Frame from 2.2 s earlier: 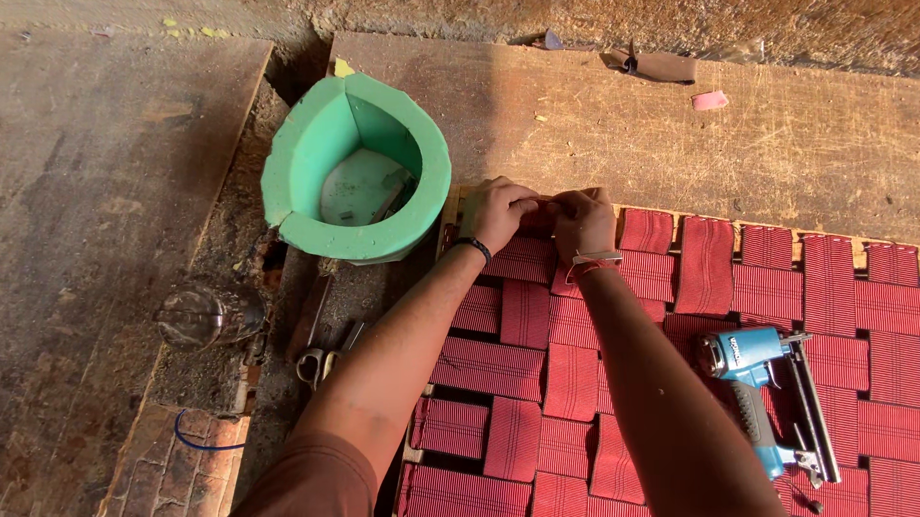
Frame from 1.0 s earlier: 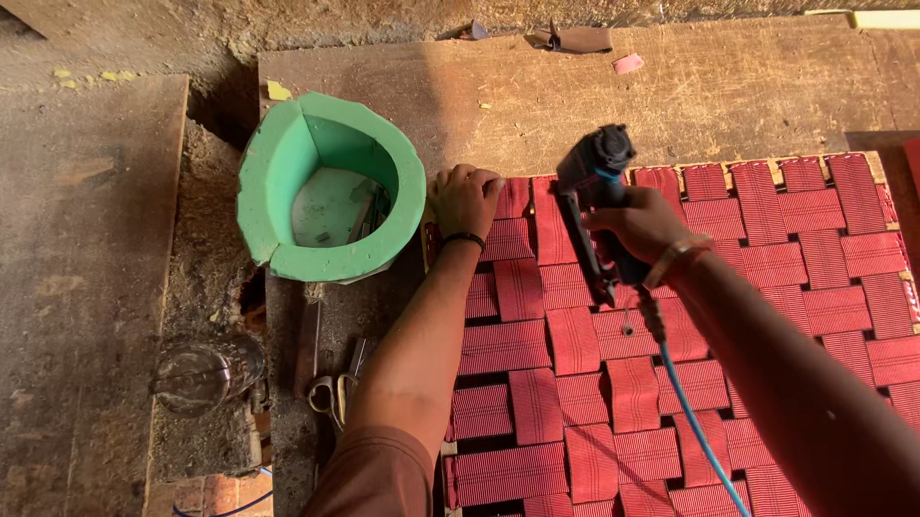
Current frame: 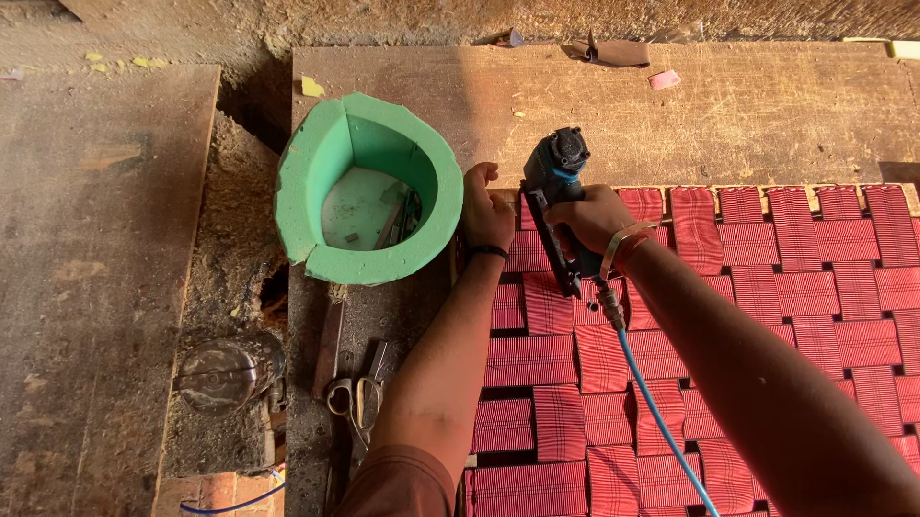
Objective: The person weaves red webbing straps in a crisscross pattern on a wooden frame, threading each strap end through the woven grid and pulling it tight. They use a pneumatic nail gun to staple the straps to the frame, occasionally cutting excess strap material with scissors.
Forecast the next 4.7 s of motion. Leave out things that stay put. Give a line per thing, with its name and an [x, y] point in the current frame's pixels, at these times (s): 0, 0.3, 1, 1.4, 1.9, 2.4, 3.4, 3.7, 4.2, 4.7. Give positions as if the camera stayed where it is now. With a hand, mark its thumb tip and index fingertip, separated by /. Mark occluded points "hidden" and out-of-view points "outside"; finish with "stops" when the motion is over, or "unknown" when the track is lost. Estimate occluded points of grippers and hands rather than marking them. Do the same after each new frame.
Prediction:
blue pneumatic staple gun: [566, 210] [583, 214] [620, 234] [556, 200] [762, 297] [882, 393] stops
red webbing strap: [726, 474] [726, 474] [726, 474] [726, 474] [726, 474] [726, 474] outside outside outside outside
left hand: [490, 197]/[493, 168] [488, 197]/[490, 170] [526, 267]/[494, 231] [530, 271]/[497, 232] [524, 276]/[493, 238] [560, 351]/[528, 309] outside [687, 516]/[681, 499] outside outside
right hand: [547, 215]/[552, 227] [562, 217]/[567, 227] [601, 244]/[602, 244] [541, 207]/[546, 218] [745, 327]/[771, 293] [834, 482]/[842, 466] outside outside outside outside/[741, 481]

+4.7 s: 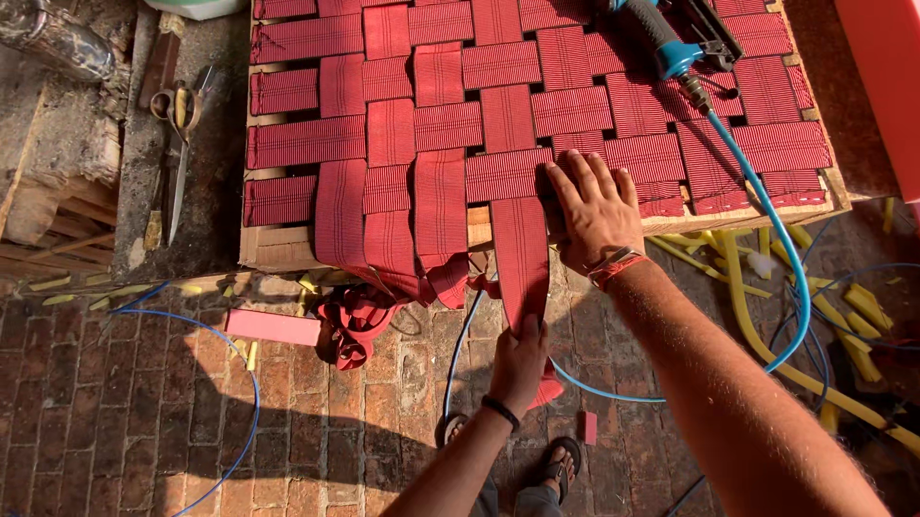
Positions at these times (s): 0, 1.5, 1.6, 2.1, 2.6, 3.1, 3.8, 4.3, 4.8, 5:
blue pneumatic staple gun: [668, 29] [668, 29] [668, 29] [668, 29] [668, 29] [668, 29] [634, 203] [610, 292] [584, 279] [571, 280]
red webbing strap: [520, 258] [518, 220] [519, 220] [512, 214] [515, 229] [520, 228] [532, 257] [540, 261] [546, 253] [550, 254]
left hand: [534, 315]/[548, 342] [537, 236]/[546, 254] [535, 238]/[542, 259] [525, 232]/[533, 260] [528, 275]/[520, 280] [532, 251]/[531, 261] [542, 282]/[538, 278] [549, 290]/[548, 293] [555, 280]/[561, 285] [552, 287]/[548, 299]
right hand: [577, 243]/[550, 162] [519, 272]/[516, 289] [520, 294]/[523, 308] [540, 239]/[535, 152] [538, 211]/[529, 141] [598, 131]/[613, 74] [651, 247]/[669, 207] [596, 331]/[619, 343] [571, 319]/[603, 329] [558, 322]/[589, 332]

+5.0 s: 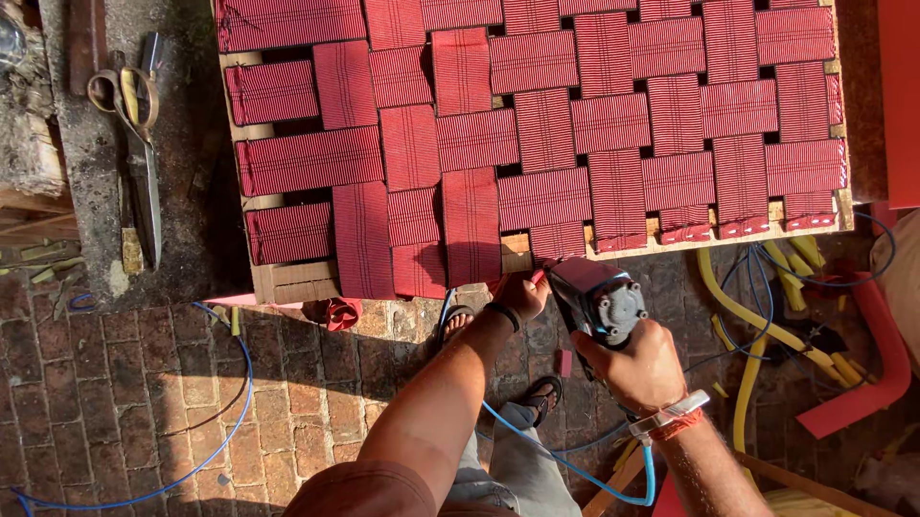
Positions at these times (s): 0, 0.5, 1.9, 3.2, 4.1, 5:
blue pneumatic staple gun: [598, 304] [615, 293] [679, 144] stops
red webbing strap: [471, 227] [471, 227] [489, 244] [474, 208] [486, 218] [477, 209]
left hand: [554, 270]/[548, 278] [560, 270]/[545, 293] [467, 127]/[507, 152] [496, 237]/[495, 247] [455, 228]/[460, 222] [494, 224]/[496, 245]
right hand: [581, 340]/[607, 343] [597, 325]/[615, 331] [501, 276]/[492, 284] [524, 278]/[531, 259] [496, 232]/[494, 268] [503, 243]/[499, 161]

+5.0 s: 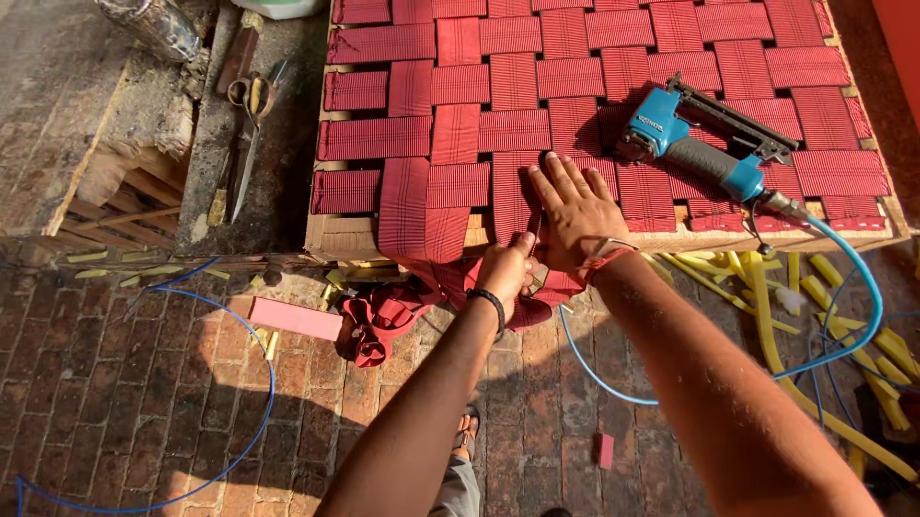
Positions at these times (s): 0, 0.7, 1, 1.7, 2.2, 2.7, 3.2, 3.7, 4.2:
blue pneumatic staple gun: [704, 141] [704, 141] [704, 141] [621, 235] [596, 295] [571, 297] [547, 292] [660, 187] [652, 173]
red webbing strap: [513, 198] [518, 221] [517, 214] [528, 233] [537, 238] [540, 235] [542, 233] [524, 223] [522, 210]
left hand: [530, 235]/[530, 255] [531, 283]/[529, 304] [538, 270]/[534, 292] [543, 298]/[543, 318] [551, 307]/[554, 326] [551, 313]/[553, 322] [538, 318]/[539, 324] [552, 274]/[556, 307] [599, 361]/[587, 325]
right hand: [536, 242]/[537, 160] [554, 237]/[521, 163] [535, 250]/[527, 167] [625, 290]/[649, 224] [582, 328]/[596, 336] [556, 325]/[577, 341] [534, 321]/[544, 341] [665, 222]/[663, 175] [684, 410]/[684, 381]

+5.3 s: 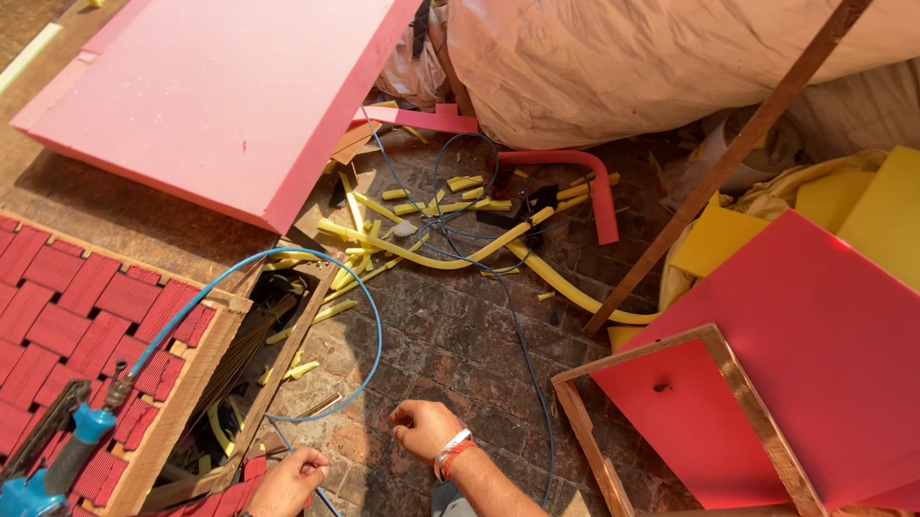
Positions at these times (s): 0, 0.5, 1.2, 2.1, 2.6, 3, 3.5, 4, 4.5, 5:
left hand: [327, 471]/[324, 466] outside outside outside outside/[105, 516] outside outside outside outside outside
right hand: [400, 431]/[395, 421] [234, 465]/[230, 456] outside outside outside outside outside outside outside outside

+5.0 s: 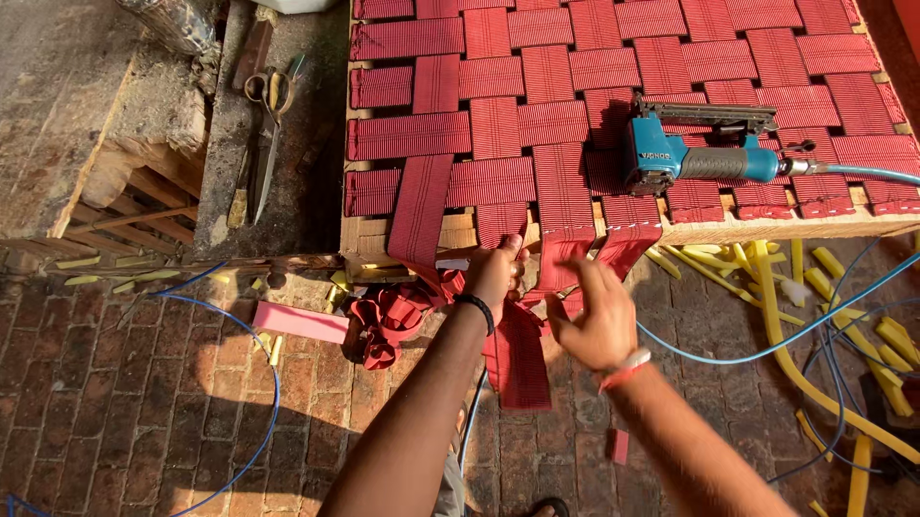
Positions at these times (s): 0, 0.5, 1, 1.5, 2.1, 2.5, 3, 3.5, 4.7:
blue pneumatic staple gun: [697, 146] [697, 146] [697, 146] [697, 146] [656, 225] [594, 310] [590, 308] [571, 313] [600, 194]
red webbing strap: [502, 227] [499, 226] [506, 239] [503, 243] [520, 270] [532, 276] [539, 275] [541, 270] [489, 279]
left hand: [513, 242]/[520, 256] [517, 248]/[512, 262] [537, 290]/[517, 284] [520, 271]/[514, 291] [534, 291]/[522, 313] [541, 298]/[533, 307] [537, 298]/[533, 294] [542, 298]/[542, 299] [517, 300]/[515, 320]
right hand: [542, 285]/[553, 248] [531, 244]/[514, 162] [531, 241]/[510, 160] [536, 257]/[510, 186] [645, 266]/[684, 235] [567, 338]/[582, 356] [567, 327]/[580, 341] [539, 326]/[562, 344] [562, 426]/[566, 401]

